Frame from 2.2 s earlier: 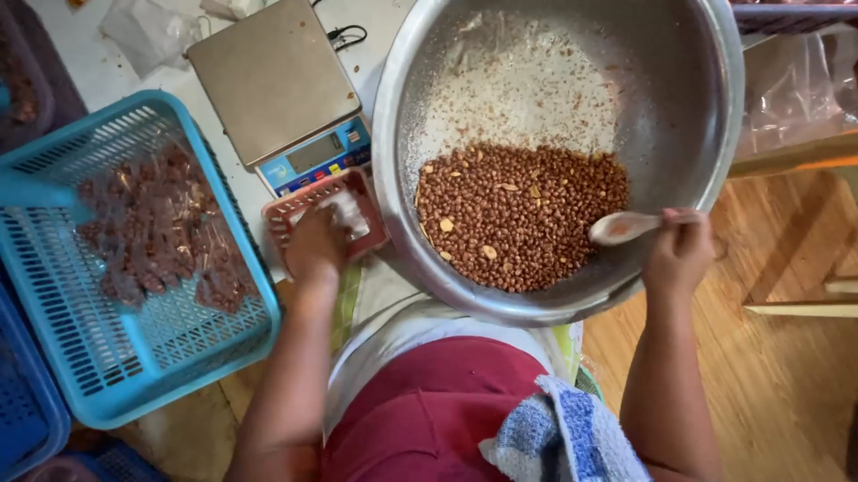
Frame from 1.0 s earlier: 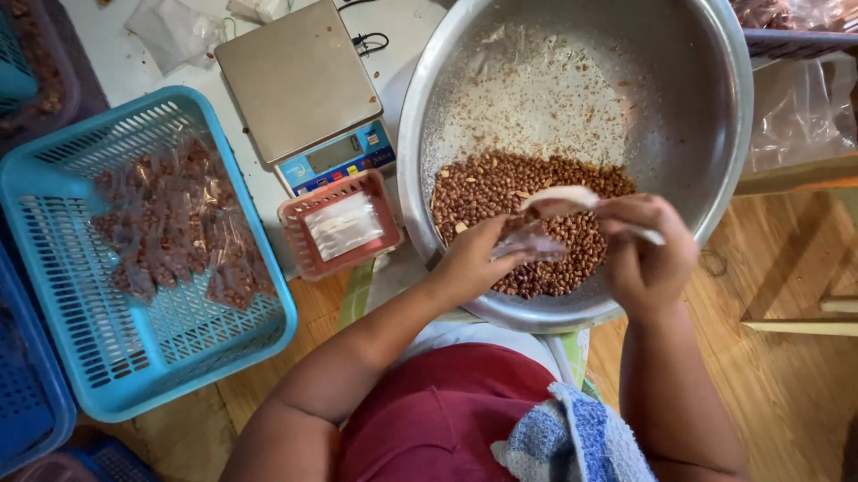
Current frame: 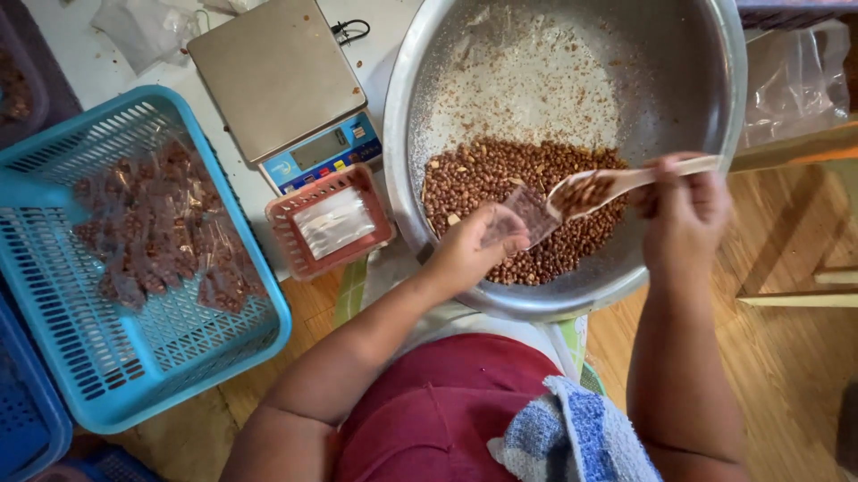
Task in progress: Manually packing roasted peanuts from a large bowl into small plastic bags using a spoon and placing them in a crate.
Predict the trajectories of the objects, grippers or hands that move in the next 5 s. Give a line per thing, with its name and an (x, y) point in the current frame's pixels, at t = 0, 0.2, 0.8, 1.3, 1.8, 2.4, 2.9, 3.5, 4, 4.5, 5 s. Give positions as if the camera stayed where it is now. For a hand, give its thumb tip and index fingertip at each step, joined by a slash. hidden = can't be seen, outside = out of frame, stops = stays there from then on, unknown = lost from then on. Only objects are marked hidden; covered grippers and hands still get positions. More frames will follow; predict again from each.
white plastic spoon: (627, 181) (626, 183) (593, 236) (533, 225) (558, 208) (610, 171) (629, 191) (553, 232) (612, 190) (615, 178) (642, 176)
small clear plastic bag: (523, 220) (525, 224) (298, 102) (257, 101) (257, 101) (257, 101) (257, 101) (269, 109) (501, 237) (510, 229) (362, 162)
small clear plastic bag: hidden hidden hidden (343, 210) (336, 210) (510, 220) (422, 159) (244, 60) stops
left hand: (526, 244)/(521, 234) (534, 252)/(529, 233) (302, 89)/(309, 87) (349, 241)/(338, 221) (337, 186)/(342, 195) (514, 243)/(516, 227) (410, 148)/(438, 161) (274, 101)/(272, 94) (505, 267)/(522, 214) (516, 260)/(526, 197) (303, 182)/(383, 163)
right hand: (663, 161)/(659, 170) (663, 184)/(652, 197) (612, 213)/(607, 224) (547, 206)/(541, 214) (582, 190)/(573, 195) (653, 168)/(638, 174) (673, 191)/(664, 190) (577, 215)/(574, 226) (649, 174)/(640, 183) (661, 160)/(650, 168) (692, 161)/(688, 170)

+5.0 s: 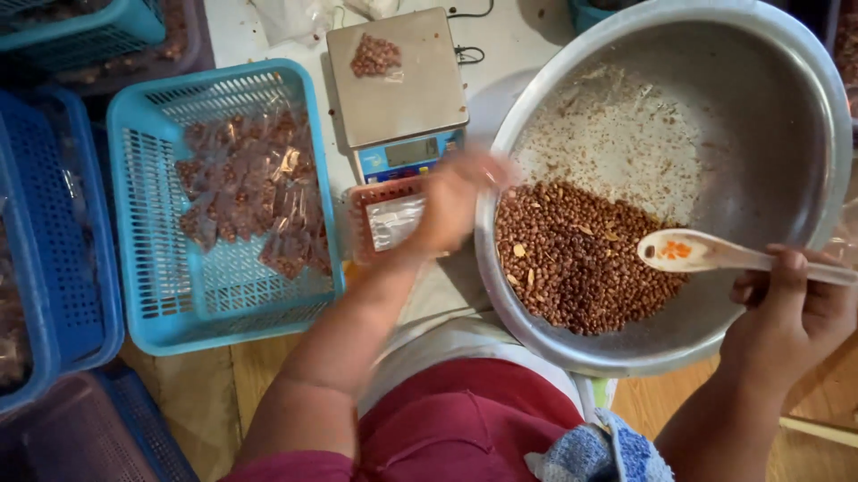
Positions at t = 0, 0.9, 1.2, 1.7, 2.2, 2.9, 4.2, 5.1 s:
white plastic spoon: (735, 256) (700, 235) (705, 236) (700, 268) (696, 267) (686, 280) (670, 227) (601, 294)
small clear plastic bag: (485, 171) (281, 236) (276, 247) (281, 251) (281, 251) hidden hidden hidden
small clear plastic bag: (377, 58) (265, 238) (252, 250) (245, 260) (219, 243) (226, 225) hidden hidden
small clear plastic bag: hidden hidden hidden hidden hidden hidden (560, 245) (402, 113)
left hand: (427, 175)/(500, 177) (263, 222)/(260, 216) (240, 235)/(244, 228) (263, 276)/(250, 245) (227, 269)/(223, 272) (268, 265)/(246, 237) (559, 264)/(558, 260) (410, 112)/(408, 88)
right hand: (793, 253)/(786, 261) (760, 243)/(750, 229) (760, 250)/(740, 248) (744, 278)/(732, 274) (746, 266)/(733, 265) (736, 277)/(717, 274) (706, 216)/(698, 221) (619, 271)/(613, 285)

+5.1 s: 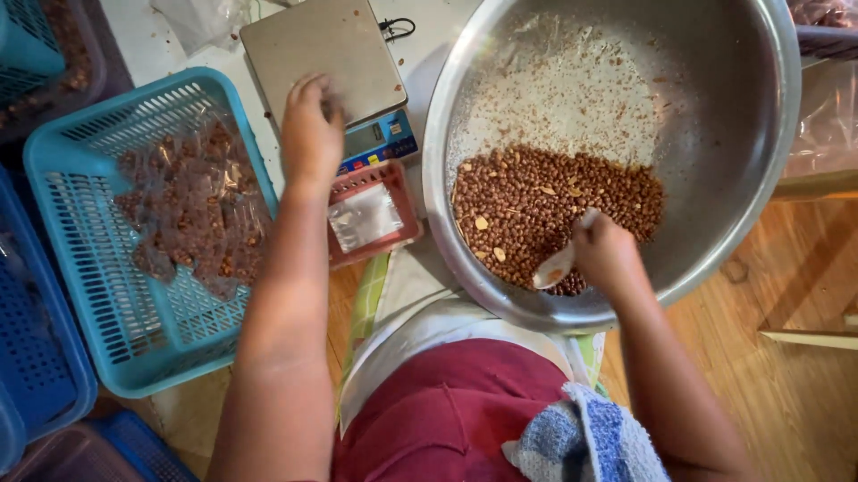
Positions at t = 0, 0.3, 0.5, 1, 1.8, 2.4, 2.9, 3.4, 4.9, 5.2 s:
white plastic spoon: (566, 254) (529, 220) (538, 213) (589, 185) (641, 156) (693, 193) (678, 151) (659, 193) (606, 192) (638, 172)
small clear plastic bag: (326, 104) (316, 105) (316, 105) (316, 105) (316, 105) (272, 163) (232, 216) (170, 247) hidden hidden
small clear plastic bag: hidden (375, 202) (366, 216) (409, 204) (538, 225) (320, 71) (308, 63) stops
small clear plastic bag: hidden hidden hidden hidden hidden hidden hidden hidden (482, 192) (532, 215)
left hand: (335, 102)/(328, 77) (379, 214)/(372, 181) (363, 252)/(358, 228) (414, 190)/(415, 189) (550, 229)/(561, 203) (337, 72)/(312, 47) (216, 210)/(228, 200) (178, 237)/(183, 230) (476, 194)/(498, 178) (537, 240)/(524, 236)
right hand: (579, 228)/(577, 243) (535, 205)/(532, 214) (553, 195)/(546, 200) (614, 163)/(604, 170) (684, 136)/(675, 144) (733, 180)/(722, 186) (709, 179)/(706, 176) (699, 184)/(689, 187) (633, 173)/(620, 180) (670, 154)/(657, 161)

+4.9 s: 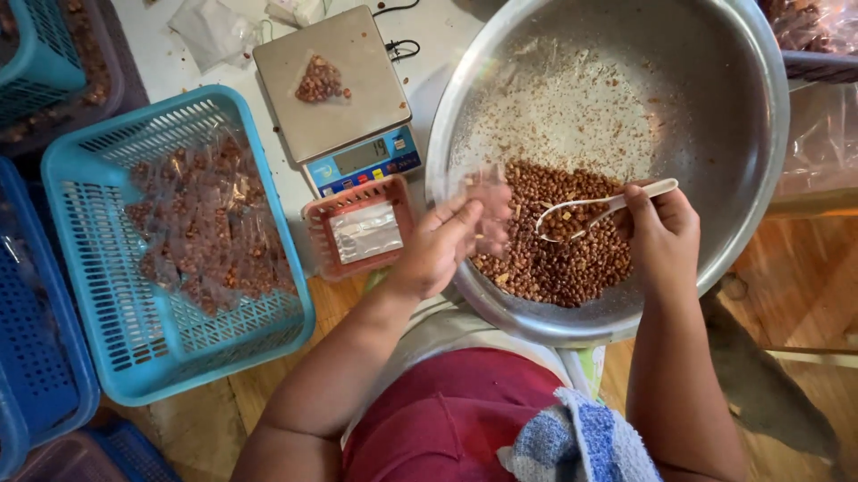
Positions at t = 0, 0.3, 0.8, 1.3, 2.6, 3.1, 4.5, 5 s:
white plastic spoon: (606, 205) (636, 185) (625, 186) (679, 190) (653, 216) (593, 264) (693, 206) (706, 215)
small clear plastic bag: (322, 80) (322, 80) (322, 80) (322, 80) (215, 217) hidden hidden hidden
small clear plastic bag: (485, 204) (534, 227) (537, 234) (342, 151) (311, 115) (311, 115) (311, 115) (314, 128)
small clear plastic bag: hidden hidden hidden hidden hidden (370, 216) (418, 127) (309, 78)
left hand: (480, 205)/(501, 190) (539, 250)/(526, 246) (549, 257)/(549, 232) (344, 141)/(359, 144) (250, 244)/(218, 207) (359, 214)/(354, 205) (410, 124)/(423, 133) (342, 136)/(330, 123)
right hand: (631, 187)/(620, 193) (667, 168)/(655, 175) (666, 168)/(654, 173) (721, 179)/(713, 184) (693, 207)/(680, 216) (600, 255)/(603, 250) (737, 208)/(730, 207) (766, 217)/(747, 219)

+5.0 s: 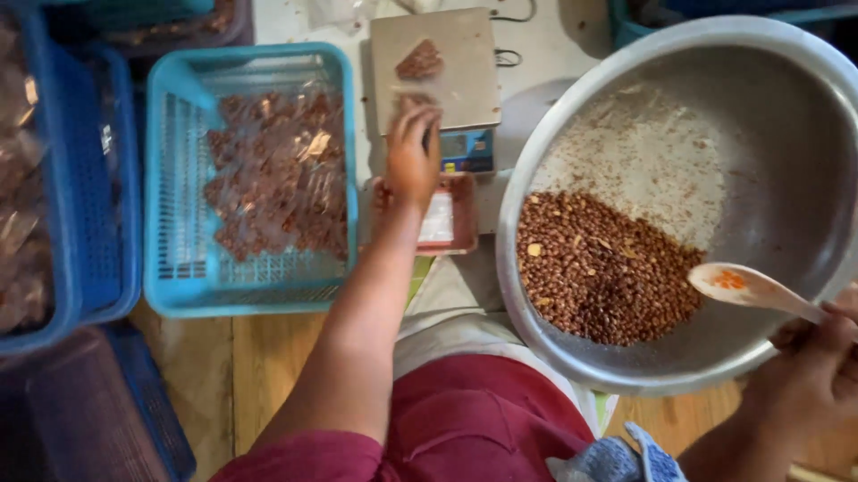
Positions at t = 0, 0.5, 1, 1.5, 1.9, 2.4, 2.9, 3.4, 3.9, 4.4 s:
white plastic spoon: (778, 297) (736, 294) (702, 292) (597, 273) (628, 258) (696, 238) (713, 237) (751, 262) (748, 277) (720, 243)
small clear plastic bag: (416, 110) (299, 220) (321, 217) hidden hidden hidden hidden hidden hidden hidden
small clear plastic bag: (420, 62) (420, 62) (420, 62) (420, 62) (420, 62) (420, 62) (420, 62) (420, 62) (394, 76) (291, 241)
small clear plastic bag: hidden hidden hidden (429, 215) (424, 191) (580, 236) (600, 259) (437, 130) (418, 103) (418, 103)
left hand: (440, 124)/(432, 108) (285, 216)/(285, 214) (328, 217)/(331, 229) (429, 220)/(429, 199) (423, 170)/(434, 167) (579, 259)/(576, 256) (602, 281)/(603, 254) (446, 131)/(457, 133) (414, 76)/(398, 48) (300, 252)/(290, 246)

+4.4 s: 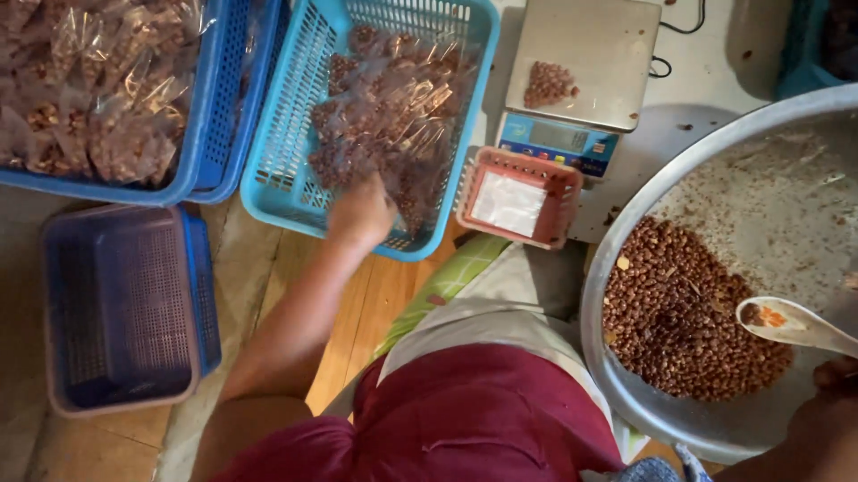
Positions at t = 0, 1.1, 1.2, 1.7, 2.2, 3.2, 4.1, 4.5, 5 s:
white plastic spoon: (811, 331) (686, 291) (700, 294) (841, 313) outside (733, 328) (668, 352) (729, 343) (801, 352)
small clear plastic bag: (552, 86) (552, 86) (552, 86) (552, 86) (552, 86) (637, 133) (581, 114) (593, 70) (590, 70)
small clear plastic bag: hidden (519, 187) (535, 176) (708, 292) (720, 295) (588, 39) (588, 39) (608, 31) (732, 301)
left hand: (387, 201)/(378, 192) (525, 165)/(517, 174) (537, 151)/(544, 153) (693, 309)/(688, 306) (704, 292)/(721, 294) (648, 163)/(667, 129) (610, 113)/(611, 120) (612, 47)/(620, 12) (697, 310)/(741, 295)
right hand: (852, 366)/(844, 360) (712, 284)/(700, 291) (730, 289)/(717, 295) outside outside (774, 338)/(760, 337) (696, 345)/(692, 362) (772, 351)/(758, 352) (851, 367)/(841, 368)

